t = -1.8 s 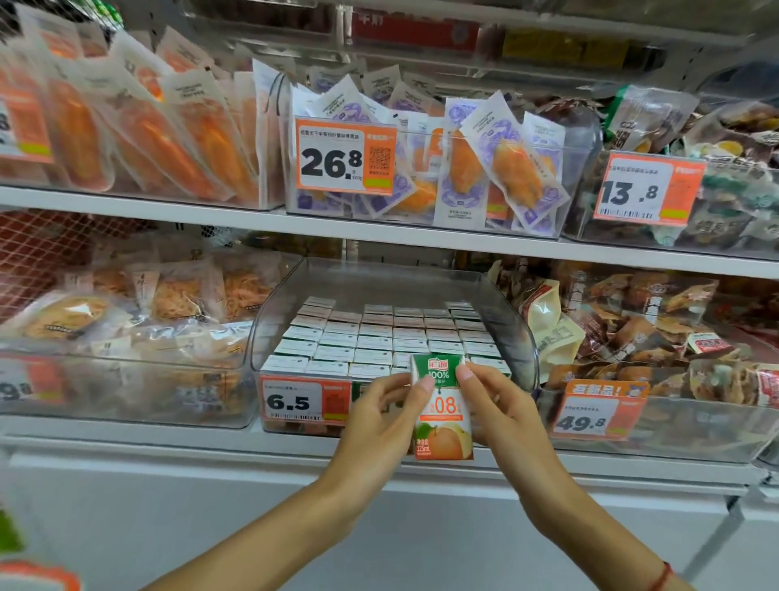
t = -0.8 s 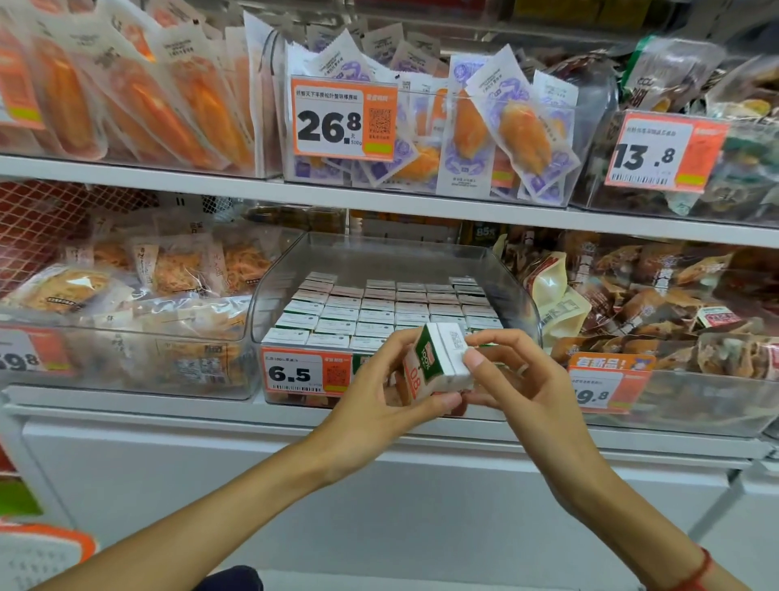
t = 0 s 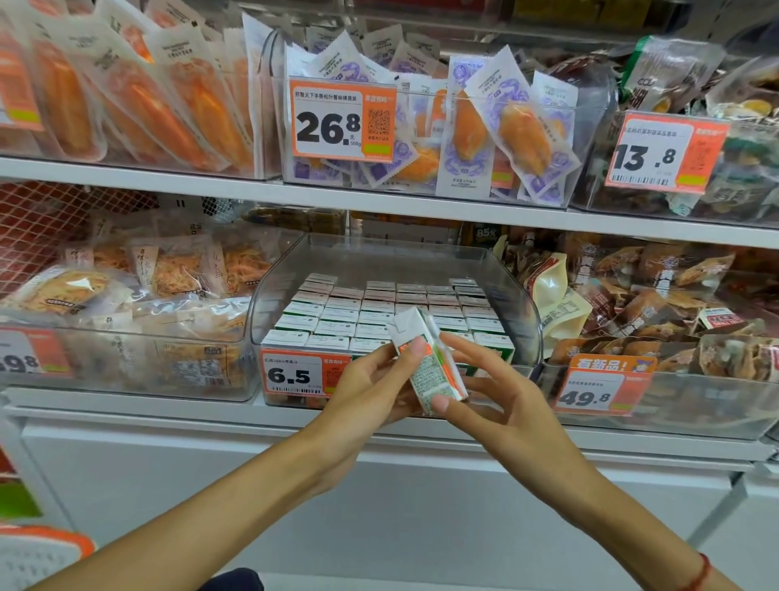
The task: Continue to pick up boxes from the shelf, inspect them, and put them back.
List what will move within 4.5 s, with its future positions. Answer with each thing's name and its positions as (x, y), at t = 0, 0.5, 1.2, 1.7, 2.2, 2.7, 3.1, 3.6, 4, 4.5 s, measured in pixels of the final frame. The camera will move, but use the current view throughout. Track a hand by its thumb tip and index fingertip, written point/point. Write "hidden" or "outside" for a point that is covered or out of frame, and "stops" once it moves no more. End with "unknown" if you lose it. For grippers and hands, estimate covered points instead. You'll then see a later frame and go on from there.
small juice carton with yellow fruit picture: (428, 361) (434, 368) (454, 369) (440, 414) (434, 373) (449, 354) (464, 305) (529, 337) (503, 373) (503, 373)
left hand: (426, 345)/(443, 338) (440, 385)/(438, 342) (427, 345)/(432, 320) (443, 384)/(452, 418) (433, 357)/(428, 348) (414, 326)/(426, 344) (445, 314)/(440, 280) (505, 346)/(516, 318) (468, 340)/(471, 330) (448, 345)/(452, 328)
right hand: (435, 404)/(439, 332) (448, 386)/(445, 335) (456, 402)/(451, 333) (455, 381)/(447, 393) (466, 381)/(452, 360) (465, 401)/(461, 344) (503, 353)/(523, 302) (520, 356)/(539, 307) (527, 353)/(534, 314) (492, 345)/(483, 328)

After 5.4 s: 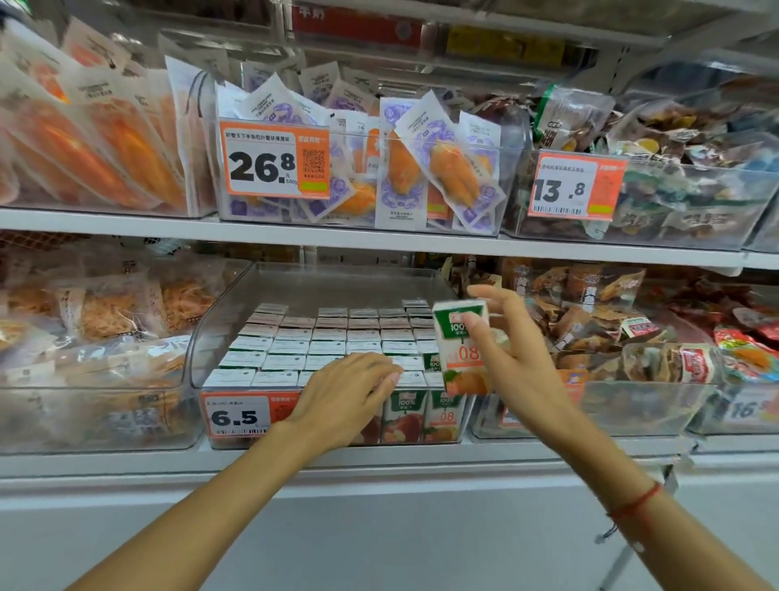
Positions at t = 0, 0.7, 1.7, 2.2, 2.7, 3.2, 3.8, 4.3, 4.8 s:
small juice carton with yellow fruit picture: (465, 347) (398, 421) (383, 417) (374, 395) (375, 391) (374, 388) (375, 401) (382, 395) (371, 400)
left hand: (396, 374)/(405, 365) (391, 402)/(394, 388) (392, 397)/(396, 391) (381, 376)/(382, 368) (366, 376)/(375, 364) (357, 375)/(375, 369) (385, 390)/(375, 362) (402, 420)/(388, 352) (362, 362)/(371, 369)
right hand: (467, 315)/(462, 291) (427, 362)/(401, 369) (395, 408)/(394, 401) (393, 404)/(374, 390) (372, 425)/(390, 376) (402, 393)/(385, 383) (379, 454)/(386, 383) (406, 403)/(392, 374) (382, 431)/(376, 372)

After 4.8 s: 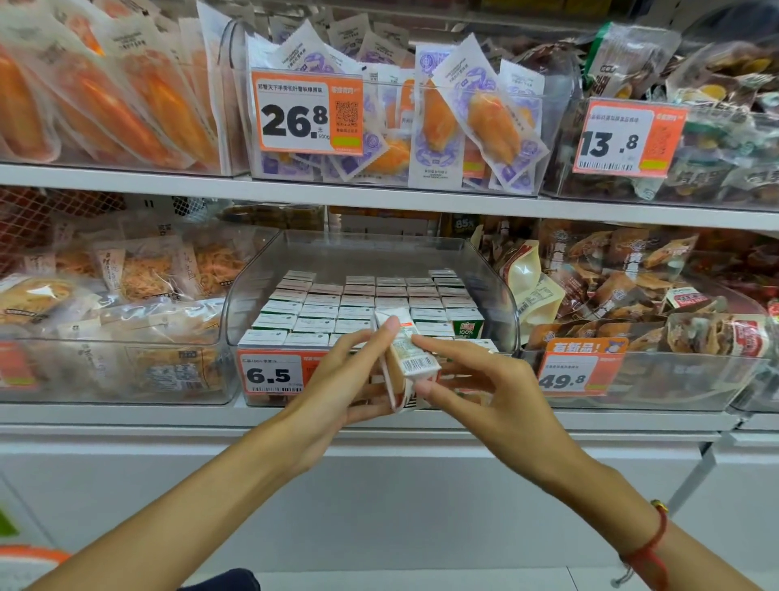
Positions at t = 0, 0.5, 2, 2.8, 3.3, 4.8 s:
small juice carton with yellow fruit picture: (405, 358) (419, 357) (446, 319) (473, 312) (479, 331) (472, 331)
small juice carton with red apple picture: (465, 322) (465, 322) (465, 322) (465, 322) (465, 322) (447, 274)
left hand: (398, 320)/(403, 331) (405, 337)/(406, 354) (432, 318)/(424, 277) (475, 316)/(478, 287) (474, 329)/(474, 327) (427, 248)/(423, 258)
right hand: (417, 387)/(411, 331) (450, 340)/(436, 350) (469, 332)/(469, 291) (503, 343)/(514, 305) (504, 342)/(514, 305) (502, 335)/(513, 295)

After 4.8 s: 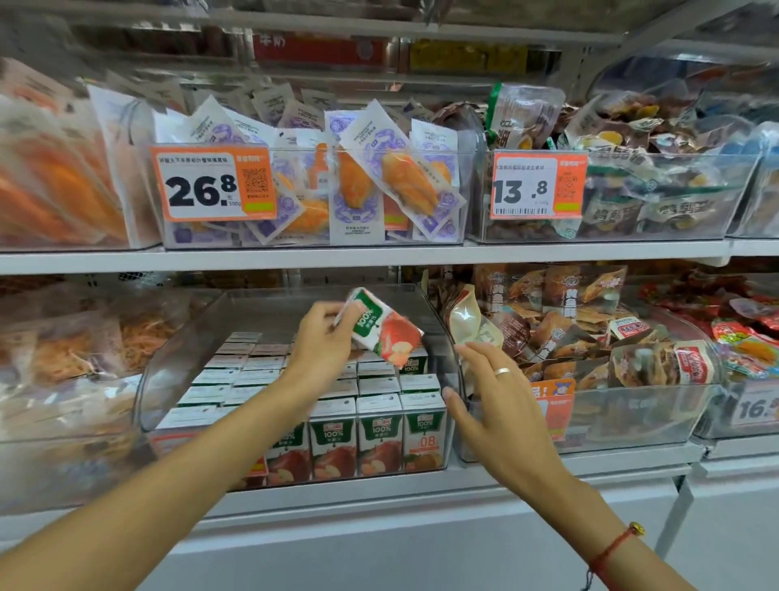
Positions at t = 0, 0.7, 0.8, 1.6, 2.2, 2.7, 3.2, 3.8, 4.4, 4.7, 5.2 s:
small juice carton with red apple picture: (382, 328) (348, 441) (345, 448) (327, 441) (335, 435) (350, 422) (349, 432) (359, 430) (362, 449) (344, 437) (353, 426)
left hand: (358, 303)/(357, 312) (326, 427)/(329, 402) (324, 428)/(326, 392) (326, 423)/(322, 415) (324, 430)/(340, 397) (343, 429)/(338, 412) (339, 443)/(341, 386) (350, 452)/(350, 396) (332, 427)/(343, 436) (330, 418)/(316, 398) (318, 390)/(349, 405)
right hand: (443, 388)/(451, 343) (360, 418)/(336, 438) (360, 405)/(336, 428) (317, 495)/(342, 427) (347, 464)/(350, 429) (343, 479)/(372, 413) (372, 454)/(359, 417) (381, 452)/(386, 364) (369, 420)/(354, 445) (362, 424)/(338, 447) (359, 466)/(353, 401)

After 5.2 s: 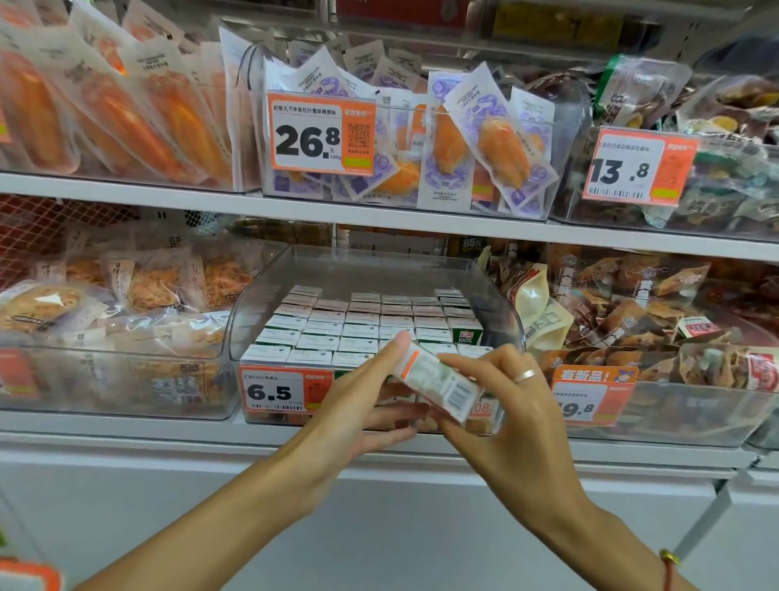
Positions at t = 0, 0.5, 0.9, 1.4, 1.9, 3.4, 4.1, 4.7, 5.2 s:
small juice carton with red apple picture: (433, 379) (411, 377) (432, 377) (452, 321) (461, 322) (470, 337) stops
small juice carton with red apple picture: (465, 330) (465, 330) (465, 330) hidden hidden (459, 325) (446, 351) (438, 418) (411, 380)
left hand: (409, 341)/(429, 360) (400, 372)/(397, 343) (439, 405)/(440, 348) (448, 331)/(438, 290) (461, 327)/(452, 301) (465, 329)/(450, 319) (428, 302)/(435, 308) (429, 387)/(422, 363) (390, 352)/(396, 343)
right hand: (433, 417)/(437, 356) (447, 393)/(431, 371) (438, 416)/(435, 368) (498, 348)/(521, 302) (508, 357)/(519, 323) (510, 356)/(521, 321) (479, 327)/(481, 315) (457, 362)/(435, 386) (415, 411)/(420, 375)

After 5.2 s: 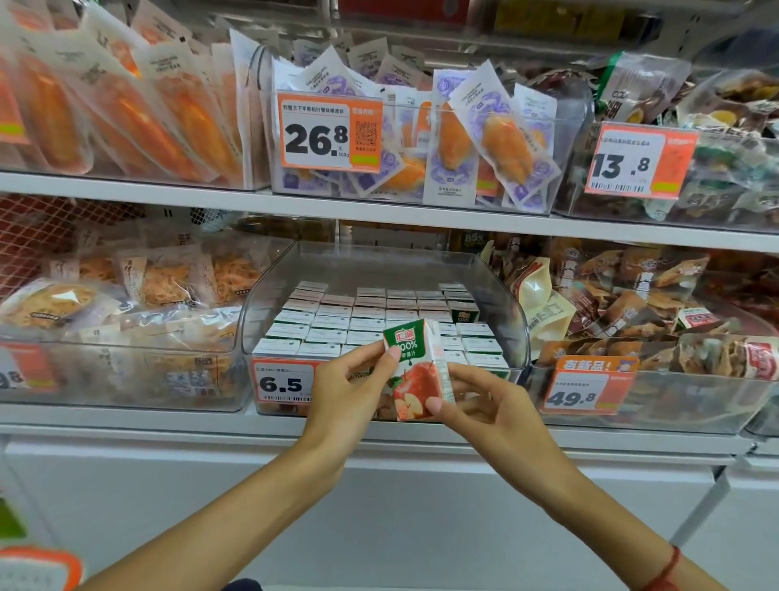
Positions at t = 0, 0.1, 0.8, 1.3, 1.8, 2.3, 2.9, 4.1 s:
small juice carton with red apple picture: (419, 370) (419, 366) (429, 370) (423, 357) (425, 363) (451, 373) (444, 385) (444, 365)
left hand: (398, 344)/(404, 335) (409, 338)/(415, 335) (418, 350)/(429, 342) (405, 337)/(421, 341) (424, 347)/(419, 328) (437, 398)/(442, 336) (434, 380)/(428, 313) (441, 369)/(424, 316)
right hand: (424, 399)/(428, 366) (419, 398)/(433, 359) (454, 374)/(442, 361) (441, 391)/(422, 367) (414, 414)/(445, 357) (470, 396)/(461, 352) (466, 398)/(473, 317) (462, 371)/(442, 363)

